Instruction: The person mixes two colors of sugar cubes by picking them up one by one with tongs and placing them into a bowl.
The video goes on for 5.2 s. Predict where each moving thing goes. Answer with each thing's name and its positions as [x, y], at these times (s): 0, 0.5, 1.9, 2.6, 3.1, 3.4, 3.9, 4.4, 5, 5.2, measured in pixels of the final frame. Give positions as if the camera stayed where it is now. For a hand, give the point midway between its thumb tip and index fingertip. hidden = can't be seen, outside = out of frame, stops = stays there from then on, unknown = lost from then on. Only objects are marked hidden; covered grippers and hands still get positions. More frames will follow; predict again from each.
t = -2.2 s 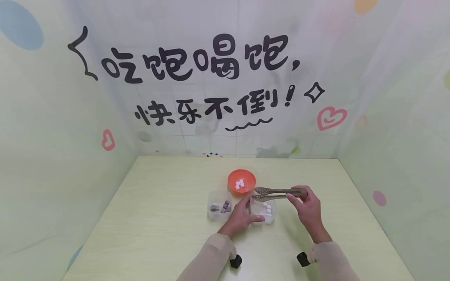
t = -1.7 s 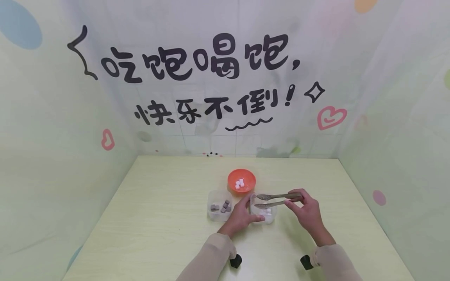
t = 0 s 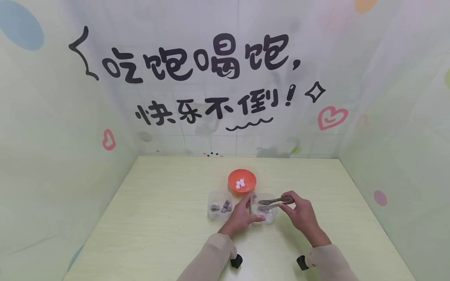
brown tongs: [276, 202] [277, 197] [274, 178] [270, 177] [273, 180] [276, 186] [277, 194] [275, 201] stops
right hand: [274, 201] [278, 196] [277, 178] [272, 177] [275, 180] [279, 185] [280, 190] [278, 196] [275, 200] [275, 200]

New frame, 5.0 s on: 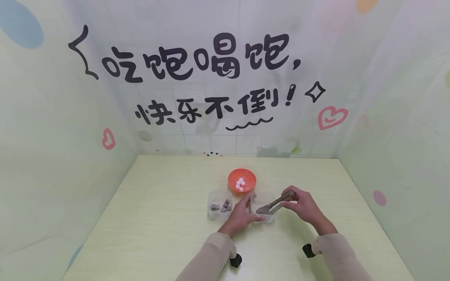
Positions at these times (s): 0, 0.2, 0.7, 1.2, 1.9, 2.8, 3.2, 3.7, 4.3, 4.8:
brown tongs: [276, 204] [276, 204] [276, 201] [277, 196] [279, 189] [273, 177] [269, 175] [270, 177] [275, 183] [279, 193]
right hand: [275, 200] [275, 200] [277, 197] [279, 193] [282, 186] [275, 176] [272, 174] [273, 176] [279, 181] [284, 189]

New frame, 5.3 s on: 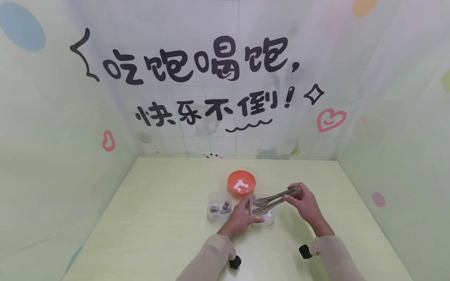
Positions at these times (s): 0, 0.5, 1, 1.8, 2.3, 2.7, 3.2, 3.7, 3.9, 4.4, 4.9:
brown tongs: [277, 199] [277, 200] [276, 203] [277, 198] [279, 194] [279, 190] [274, 185] [271, 182] [271, 182] [270, 179] [273, 183]
right hand: [280, 192] [279, 191] [275, 195] [281, 191] [284, 187] [284, 186] [280, 183] [276, 182] [275, 181] [275, 180] [279, 181]

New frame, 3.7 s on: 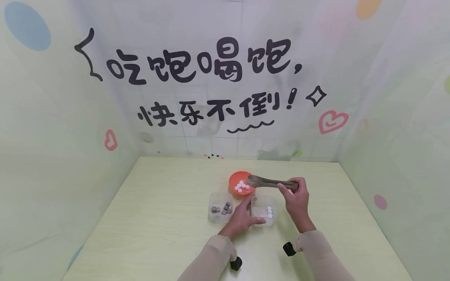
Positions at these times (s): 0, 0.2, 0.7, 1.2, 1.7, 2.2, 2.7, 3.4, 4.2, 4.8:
brown tongs: [273, 183] [272, 183] [271, 180] [274, 184] [278, 190] [280, 197] [280, 202] [277, 204] stops
right hand: [278, 183] [277, 182] [276, 181] [280, 182] [283, 187] [287, 193] [283, 197] [276, 200] stops

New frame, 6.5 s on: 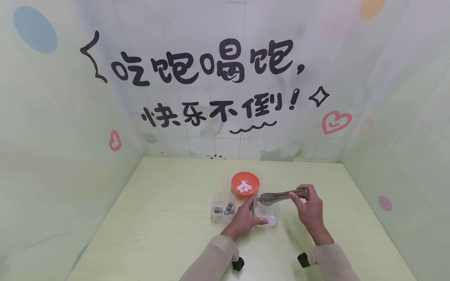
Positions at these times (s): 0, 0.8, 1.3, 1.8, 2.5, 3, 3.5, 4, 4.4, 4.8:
brown tongs: [283, 196] [279, 183] [275, 178] [275, 179] [280, 191] [282, 199] [282, 205] stops
right hand: [287, 191] [283, 180] [279, 176] [279, 176] [286, 185] [287, 192] [284, 197] [279, 199] stops

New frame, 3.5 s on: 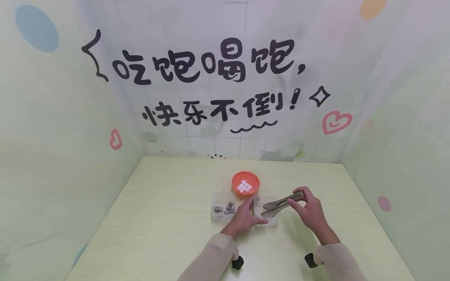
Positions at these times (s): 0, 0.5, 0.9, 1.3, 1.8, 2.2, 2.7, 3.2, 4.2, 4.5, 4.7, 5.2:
brown tongs: [283, 204] [281, 203] [280, 205] [281, 205] [281, 200] [283, 194] [279, 185] [275, 179] [272, 176] [273, 178] [275, 180] [277, 187]
right hand: [285, 196] [279, 198] [279, 199] [280, 198] [284, 194] [287, 189] [283, 180] [280, 175] [276, 173] [278, 175] [280, 177] [282, 183]

